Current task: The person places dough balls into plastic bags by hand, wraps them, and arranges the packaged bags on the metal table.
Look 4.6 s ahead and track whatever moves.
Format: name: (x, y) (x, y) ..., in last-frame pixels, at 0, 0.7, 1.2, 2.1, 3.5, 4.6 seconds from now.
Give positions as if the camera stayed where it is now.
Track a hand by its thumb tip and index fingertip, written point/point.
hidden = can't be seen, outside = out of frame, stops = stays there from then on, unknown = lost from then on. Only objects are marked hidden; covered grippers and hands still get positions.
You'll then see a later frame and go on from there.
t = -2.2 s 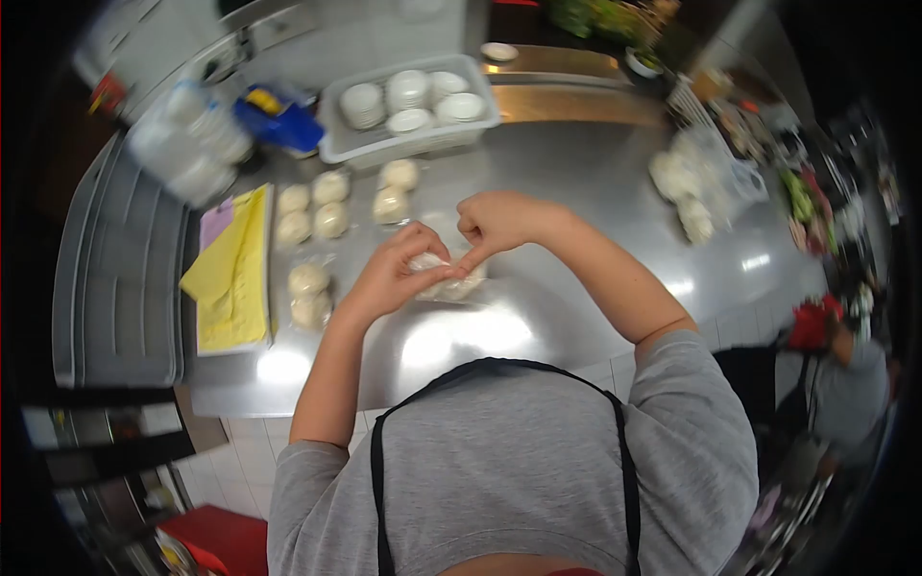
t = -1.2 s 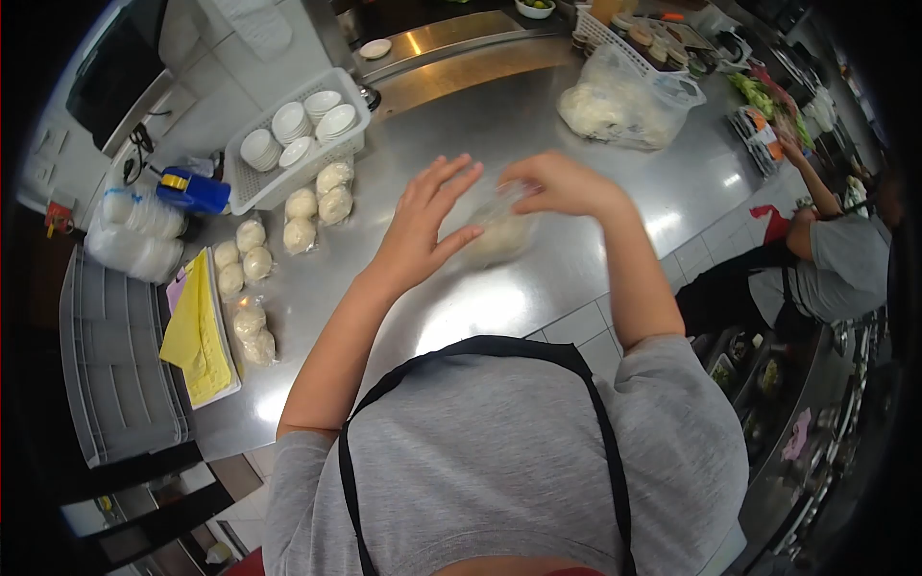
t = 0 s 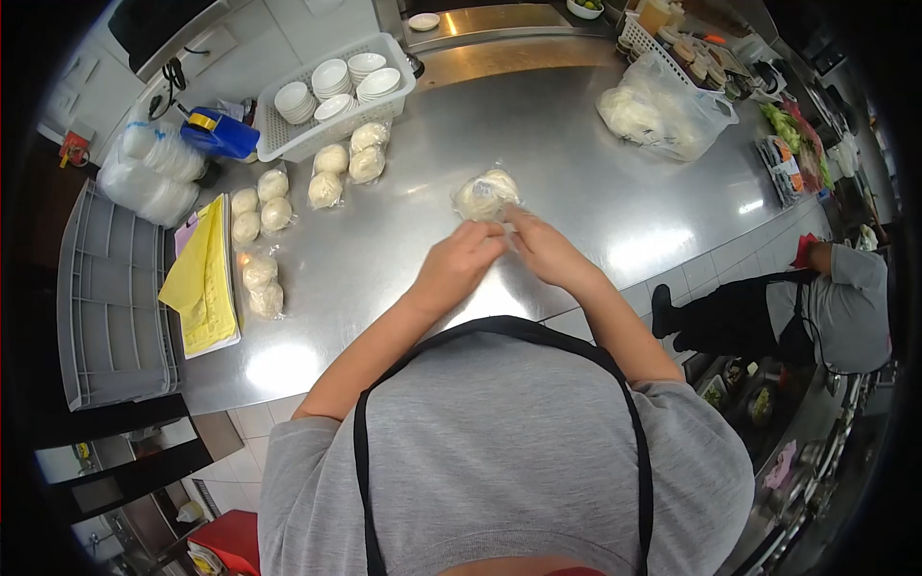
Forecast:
clear bag of two dough balls: (487, 196) (492, 216) (487, 231) (494, 209) (510, 244) (478, 216)
left hand: (496, 254)/(502, 246) (475, 188)/(475, 183) (473, 218)/(469, 211) (469, 221)/(463, 216) (485, 242)/(440, 190) (516, 287)/(531, 277)
right hand: (516, 232)/(503, 218) (507, 224)/(513, 199) (506, 240)/(507, 211) (519, 222)/(528, 205) (519, 265)/(520, 237) (498, 244)/(506, 235)

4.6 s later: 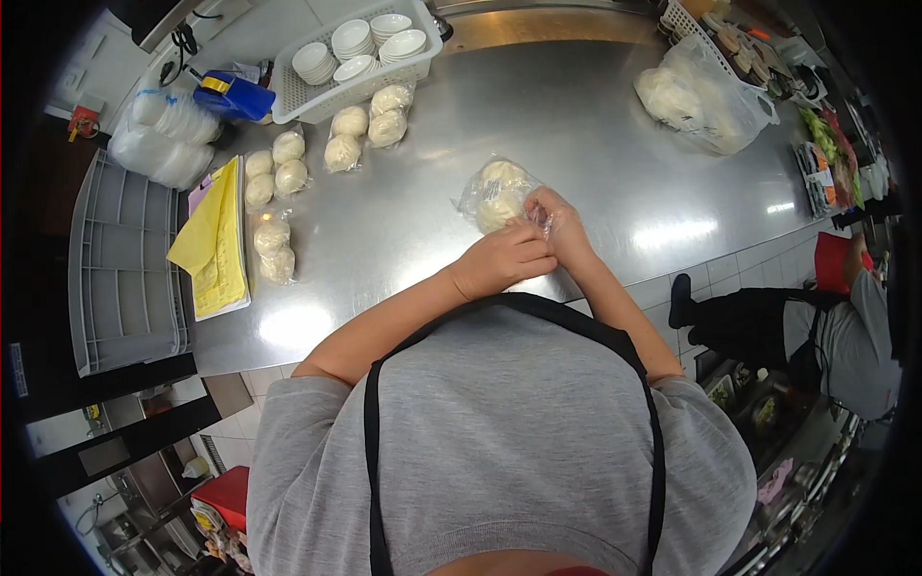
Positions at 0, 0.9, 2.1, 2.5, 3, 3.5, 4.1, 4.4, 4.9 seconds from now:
clear bag of two dough balls: (500, 196) (498, 216) (484, 167) (487, 168) (478, 167) (395, 187) (238, 229) (239, 235) (251, 229)
left hand: (536, 269)/(553, 261) (508, 181)/(483, 158) (458, 215)/(456, 203) (454, 201)/(458, 190) (455, 174)/(447, 178) (378, 186)/(365, 170) (223, 242)/(222, 251) (224, 247)/(223, 256) (234, 240)/(232, 248)
right hand: (521, 220)/(530, 212) (621, 184)/(622, 183) (520, 210)/(517, 200) (521, 205)/(519, 200) (511, 168)/(521, 178) (427, 175)/(444, 185) (213, 89)/(229, 92) (220, 76)/(226, 88) (239, 96)/(243, 102)

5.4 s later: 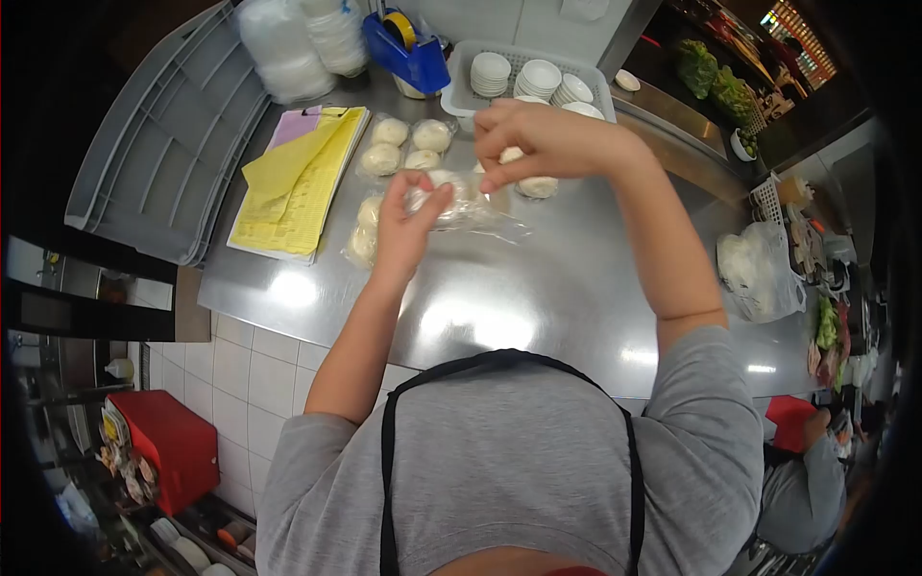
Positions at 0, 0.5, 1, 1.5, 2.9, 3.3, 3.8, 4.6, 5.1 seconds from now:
clear bag of two dough balls: (458, 202) (565, 295) (594, 188) (578, 183) stops
clear bag of two dough balls: hidden hidden hidden hidden (618, 321) (616, 323) (622, 331) (603, 337) (603, 309)
left hand: (445, 188)/(427, 191) (571, 294)/(557, 280) (593, 220)/(602, 220) (581, 260)/(603, 243) (629, 293)/(624, 279) (609, 276)/(597, 273) (622, 274)/(613, 277) (604, 318)/(594, 316) (591, 304)/(585, 284)
right hand: (487, 192)/(508, 175) (583, 305)/(614, 286) (690, 311)/(696, 303) (747, 295)/(750, 291) (646, 316)/(648, 288) (671, 289)/(673, 282) (647, 317)/(645, 317) (610, 325)/(596, 322) (617, 320)/(620, 294)

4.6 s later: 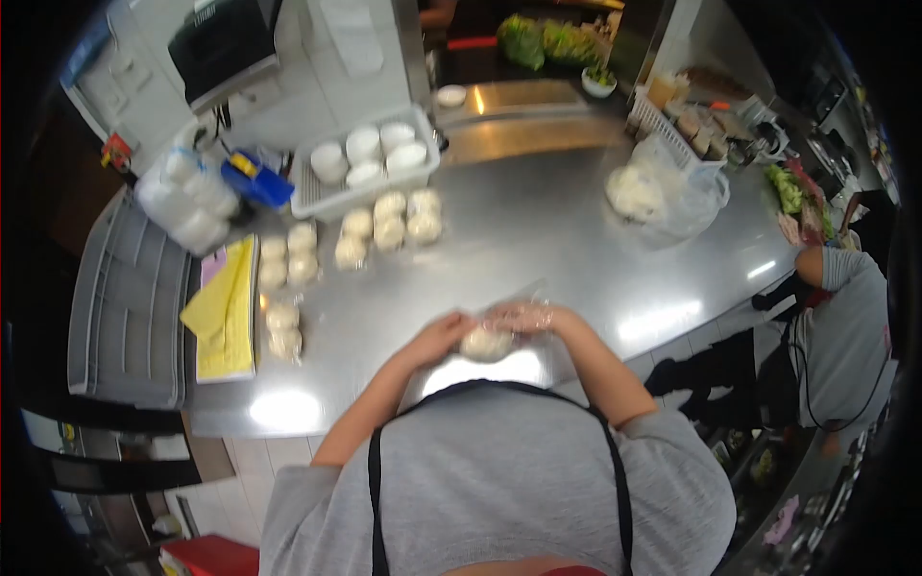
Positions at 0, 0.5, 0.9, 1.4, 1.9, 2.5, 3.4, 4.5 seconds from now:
clear bag of two dough balls: (490, 338) (477, 313) (483, 333) (474, 325) (472, 321) (485, 317) (485, 321) (467, 288)
left hand: (475, 322)/(476, 323) (461, 315)/(456, 300) (463, 328)/(457, 309) (463, 321)/(459, 299) (454, 313)/(449, 295) (456, 312)/(451, 294) (467, 319)/(453, 290) (491, 341)/(503, 330)
right hand: (481, 326)/(487, 328) (493, 318)/(488, 292) (499, 330)/(499, 309) (494, 336)/(492, 323) (495, 346)/(488, 322) (513, 323)/(502, 312) (496, 347)/(492, 321) (470, 301)/(474, 283)

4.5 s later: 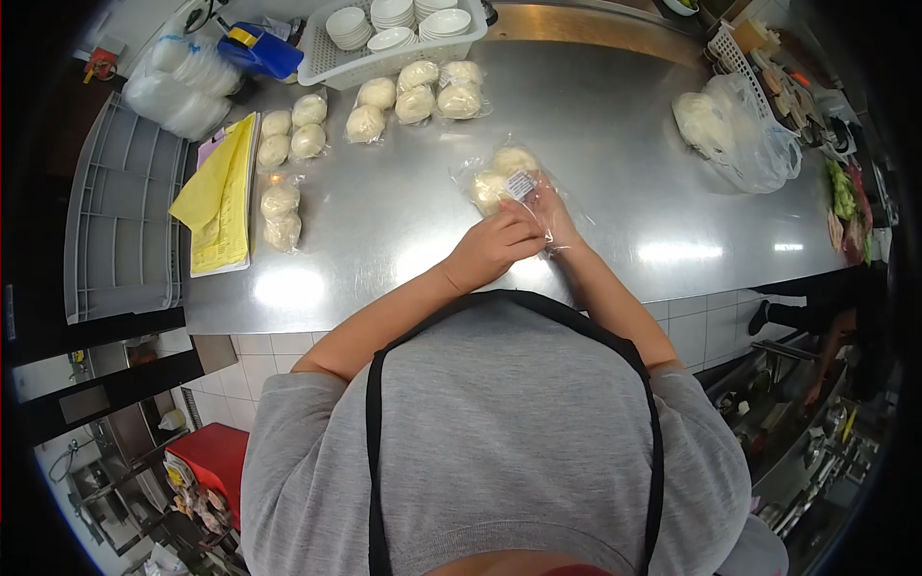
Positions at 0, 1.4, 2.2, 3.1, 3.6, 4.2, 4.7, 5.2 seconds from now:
clear bag of two dough balls: (504, 181) (497, 219) (509, 169) (512, 176) (487, 185) (341, 181) (329, 203) (326, 191)
left hand: (525, 252)/(542, 241) (487, 184)/(487, 178) (469, 209)/(467, 200) (481, 169)/(474, 176) (465, 168)/(456, 155) (290, 176)/(279, 176) (277, 199)/(269, 200) (271, 189)/(264, 193)
right hand: (504, 197)/(512, 176) (519, 185)/(514, 173) (540, 213)/(533, 202) (538, 171)/(548, 166) (507, 184)/(515, 173) (271, 24)/(283, 21) (254, 39)/(262, 41) (242, 137)/(257, 134)

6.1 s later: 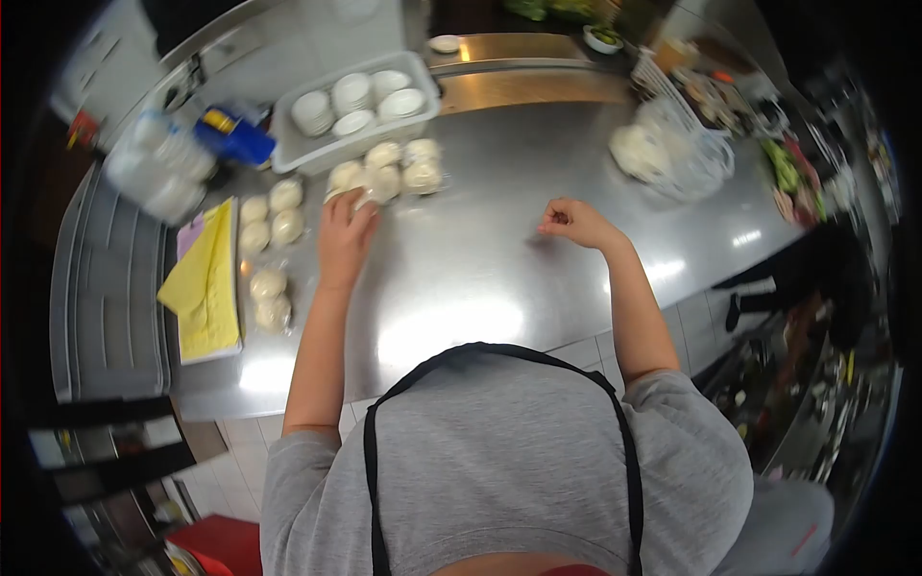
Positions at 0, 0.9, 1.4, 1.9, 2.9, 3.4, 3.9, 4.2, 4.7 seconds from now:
clear bag of two dough balls: (367, 190) (371, 220) stops
clear bag of two dough balls: hidden hidden (697, 136) (472, 306) (493, 283) (499, 276) (493, 280) (490, 270) (496, 267)
left hand: (378, 223)/(374, 211) (393, 267)/(397, 257) (403, 252)/(407, 242) (479, 238)/(472, 214) (494, 265)/(515, 237) (477, 246)/(468, 236) (495, 294)/(480, 247) (487, 264)/(468, 241) (479, 264)/(465, 243)
right hand: (541, 229)/(551, 227) (679, 159)/(684, 146) (709, 116)/(711, 112) (519, 266)/(525, 268) (498, 253)/(489, 244) (519, 284)/(520, 264) (506, 280)/(510, 251) (514, 292)/(509, 274) (521, 286)/(516, 271)

